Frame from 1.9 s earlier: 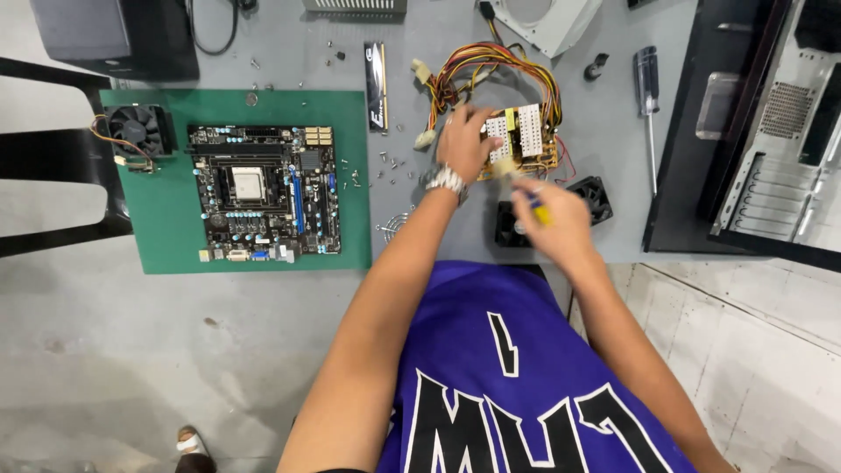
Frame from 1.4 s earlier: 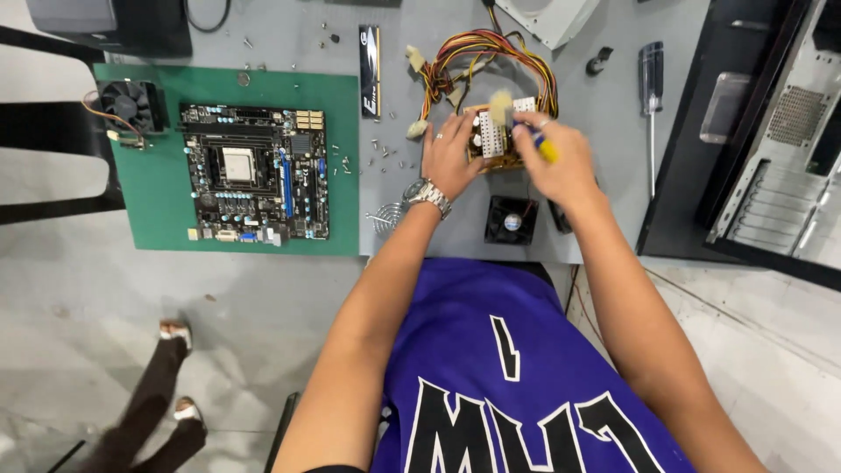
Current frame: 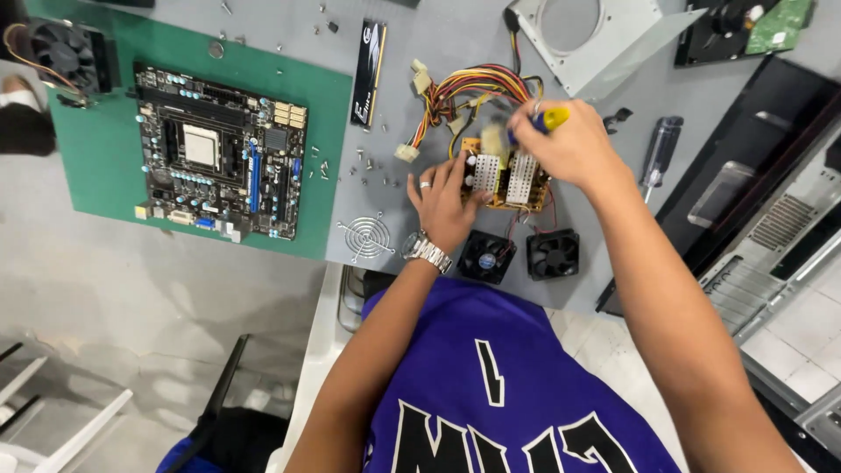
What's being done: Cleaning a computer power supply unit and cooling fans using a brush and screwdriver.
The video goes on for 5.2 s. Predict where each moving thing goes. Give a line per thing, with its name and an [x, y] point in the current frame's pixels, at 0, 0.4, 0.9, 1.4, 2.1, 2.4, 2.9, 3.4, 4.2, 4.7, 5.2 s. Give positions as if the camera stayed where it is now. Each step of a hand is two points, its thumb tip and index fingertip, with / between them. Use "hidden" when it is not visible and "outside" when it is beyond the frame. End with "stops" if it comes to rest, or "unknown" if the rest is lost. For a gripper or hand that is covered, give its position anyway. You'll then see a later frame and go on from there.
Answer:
blue and yellow paintbrush: [528, 126] [502, 116] [554, 118] [557, 240] [572, 201] [538, 166] [643, 246] [596, 227] [588, 214] stops
power supply circuit board with colored wires: [506, 176] [500, 169] [504, 168] [508, 189] [502, 187] [502, 185] [523, 188] stops
left hand: [491, 193]/[461, 152] [492, 188]/[460, 145] [485, 190]/[478, 156] [485, 213]/[480, 187] [486, 202]/[480, 166] [486, 199]/[482, 159] [511, 205]/[519, 143] [509, 212]/[533, 154] [515, 209]/[533, 154] [511, 203]/[530, 154] [513, 197]/[531, 154]
right hand: [513, 118]/[518, 122] [488, 122]/[489, 120] [541, 124]/[537, 118] [551, 243]/[539, 220] [565, 186]/[555, 179] [534, 160]/[528, 160] [636, 217]/[622, 234] [586, 209]/[571, 196] [579, 199]/[560, 185] [587, 199]/[570, 179] [584, 201]/[569, 181]

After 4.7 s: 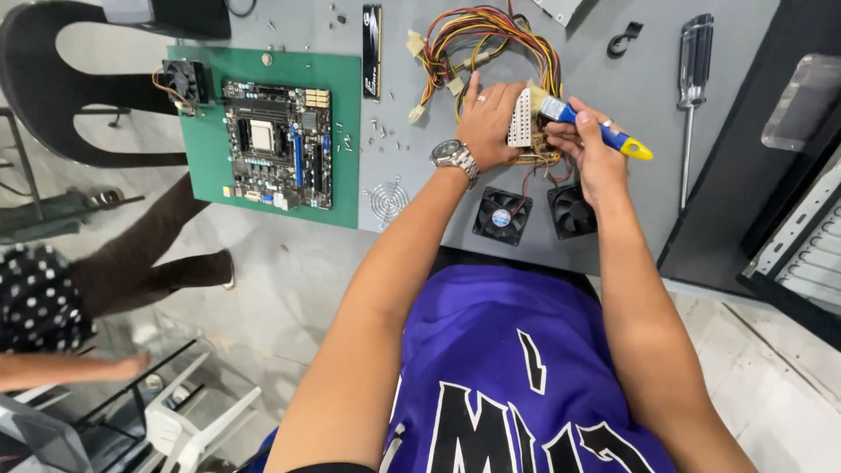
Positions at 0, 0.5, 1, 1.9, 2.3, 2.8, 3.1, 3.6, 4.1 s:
blue and yellow paintbrush: [589, 124] [593, 126] [598, 136] [611, 142] [670, 170] [622, 114] stops
power supply circuit board with colored wires: [530, 125] [528, 125] [527, 125] [525, 122] [495, 130] [495, 130] [494, 128] [492, 118] [502, 108]
left hand: [521, 147]/[525, 86] [524, 142]/[528, 87] [527, 138]/[527, 87] [519, 135]/[525, 86] [466, 208]/[449, 179] [407, 229]/[400, 217] [398, 208]/[396, 199] [404, 204]/[405, 195] [442, 174]/[439, 163]
right hand: [581, 113]/[571, 101] [582, 118]/[573, 106] [584, 130]/[566, 130] [594, 133]/[581, 132] [659, 173]/[653, 163] [567, 162]/[578, 140] [499, 135]/[544, 72] [487, 115]/[528, 55] [541, 125]/[589, 90]

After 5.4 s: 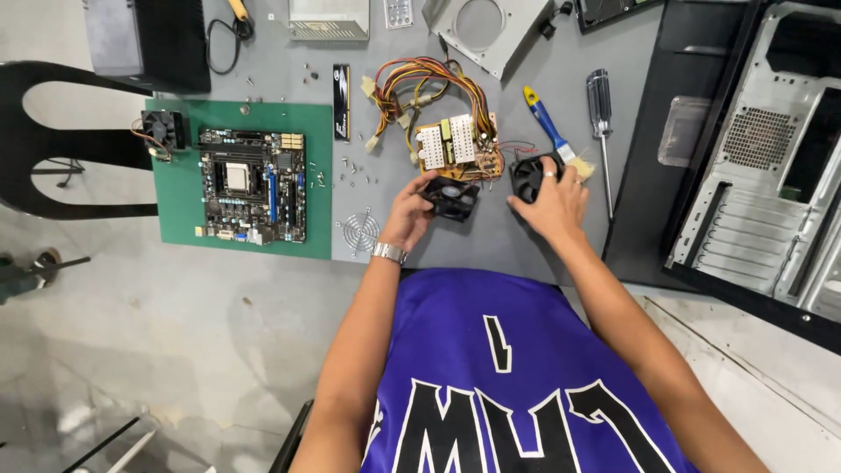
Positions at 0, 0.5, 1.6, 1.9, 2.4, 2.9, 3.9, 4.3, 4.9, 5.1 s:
black cooling fan: [449, 197] [491, 163] [539, 133] stops
black cooling fan: [535, 177] [532, 190] [537, 195] stops
gray metal power supply base tray: [328, 17] [328, 17] hidden hidden hidden [350, 23] [462, 255] [462, 233] [456, 238] [456, 237]
gray metal power supply cover with round hole: [489, 26] [489, 26] [498, 59] [507, 43] [474, 10] [460, 20] stops
left hand: [430, 210]/[437, 173] [481, 166]/[466, 161] [450, 182]/[450, 150] [436, 184]/[432, 156] [349, 131]/[341, 112] [309, 24]/[309, 16] [402, 213]/[410, 215] [400, 268]/[402, 259] [414, 278]/[416, 275] [416, 278]/[418, 272]
right hand: [512, 203]/[545, 160] [501, 196]/[544, 137] [515, 35]/[512, 44] [538, 18]/[532, 20] [510, 23]/[533, 10] [499, 247]/[506, 237] [503, 287]/[502, 266] [490, 269]/[490, 257] [470, 264]/[498, 252] [453, 219]/[483, 189]

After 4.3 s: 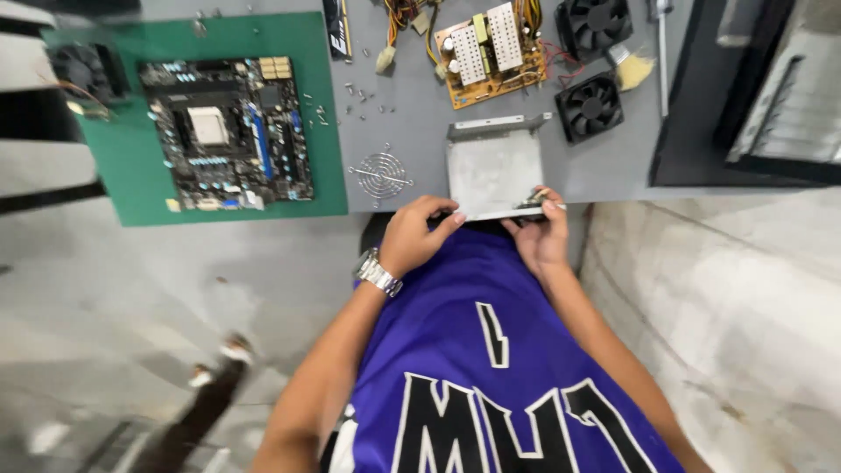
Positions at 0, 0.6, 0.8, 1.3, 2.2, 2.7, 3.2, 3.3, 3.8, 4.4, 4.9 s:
power supply circuit board with colored wires: [490, 54] [490, 54] [490, 54] [479, 59] [533, 67] [508, 110] [502, 98] [503, 99] [495, 111] [498, 126] [506, 129]
gray metal power supply base tray: [498, 168] [481, 175] [480, 174] [471, 180] [484, 136] [474, 130] [475, 134] [473, 134] [473, 135] [475, 140] [488, 149]
left hand: [460, 217]/[456, 206] [458, 227]/[459, 223] [458, 227]/[458, 219] [455, 183]/[439, 145] [436, 90]/[431, 102] [441, 76]/[437, 83] [434, 82]/[432, 80] [434, 82]/[432, 81] [437, 82]/[434, 86] [444, 85]/[437, 96] [501, 72]/[495, 74]
right hand: [545, 204]/[538, 190] [522, 202]/[544, 183] [510, 151]/[545, 108] [439, 72]/[478, 9] [519, 65]/[540, 13] [490, 129]/[518, 63] [484, 132]/[509, 59] [486, 136]/[507, 62] [475, 147]/[502, 81] [473, 158]/[506, 100] [475, 158]/[516, 104]

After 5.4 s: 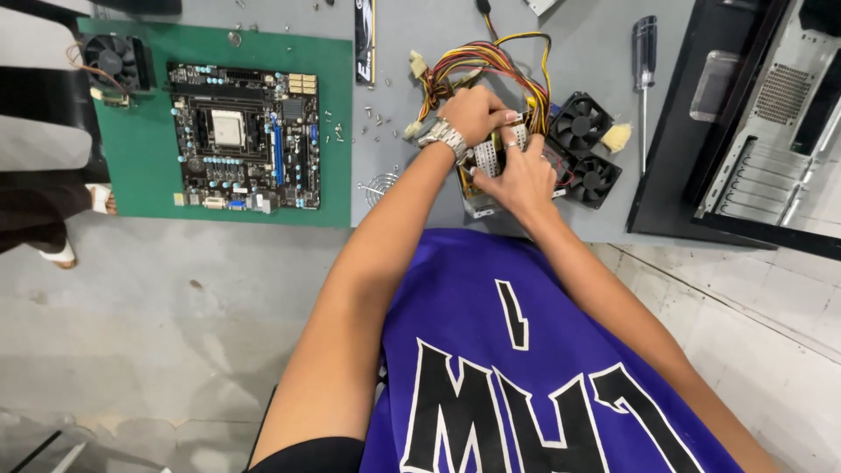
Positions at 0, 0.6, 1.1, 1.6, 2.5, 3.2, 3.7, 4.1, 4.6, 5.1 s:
gray metal power supply base tray: [499, 177] [504, 175] [511, 170] [512, 166] [517, 166] [519, 171] [519, 171] [519, 171] [519, 171] [504, 164]
left hand: [514, 111]/[505, 126] [493, 115]/[491, 128] [493, 178]/[467, 154] [523, 181]/[454, 139] [525, 167]/[508, 130] [523, 174]/[510, 136] [521, 175]/[507, 136] [520, 178]/[500, 142] [522, 173]/[498, 141] [498, 197]/[469, 188]
right hand: [475, 172]/[503, 123] [472, 168]/[498, 128] [548, 126]/[568, 103] [528, 104]/[539, 82] [547, 103]/[569, 93] [532, 111]/[549, 90] [552, 94]/[556, 98] [549, 98]/[558, 97] [560, 102]/[602, 67] [485, 185]/[510, 133]

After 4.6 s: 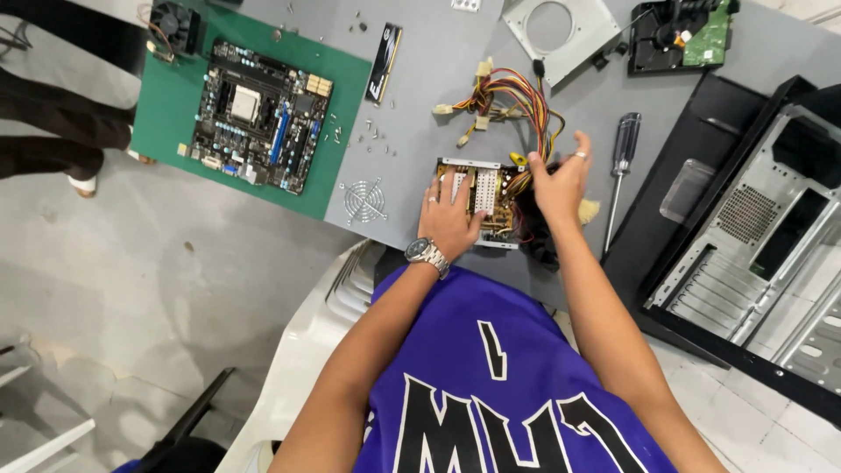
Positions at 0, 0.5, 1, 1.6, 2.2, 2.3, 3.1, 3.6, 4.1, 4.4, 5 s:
power supply circuit board with colored wires: [478, 197] [471, 193] [469, 193] [465, 186] [462, 186] [462, 186] [462, 186] [461, 187] [463, 186] [466, 184] [474, 185]
black cooling fan: [557, 186] [557, 186] [557, 186] [557, 186] [557, 186] [557, 186] [557, 186] [557, 186] [557, 186] [557, 186] [547, 165]
gray metal power supply base tray: [478, 205] [472, 200] [464, 198] [461, 193] [460, 192] [460, 192] [458, 193] [458, 193] [463, 193] [469, 192] [474, 192]
left hand: [483, 211]/[467, 175] [458, 228]/[439, 215] [458, 237]/[428, 212] [455, 237]/[429, 208] [453, 232]/[427, 212] [455, 233]/[427, 213] [456, 233]/[427, 213] [455, 232]/[428, 210] [457, 233]/[433, 208] [459, 227]/[426, 194] [484, 199]/[449, 164]
right hand: [532, 158]/[575, 137] [446, 211]/[482, 173] [438, 203]/[494, 166] [440, 198]/[477, 175] [436, 193]/[473, 174] [437, 194]/[471, 173] [437, 194]/[470, 175] [435, 196]/[465, 175] [445, 203]/[468, 174] [562, 205]/[571, 197] [517, 159]/[544, 141]

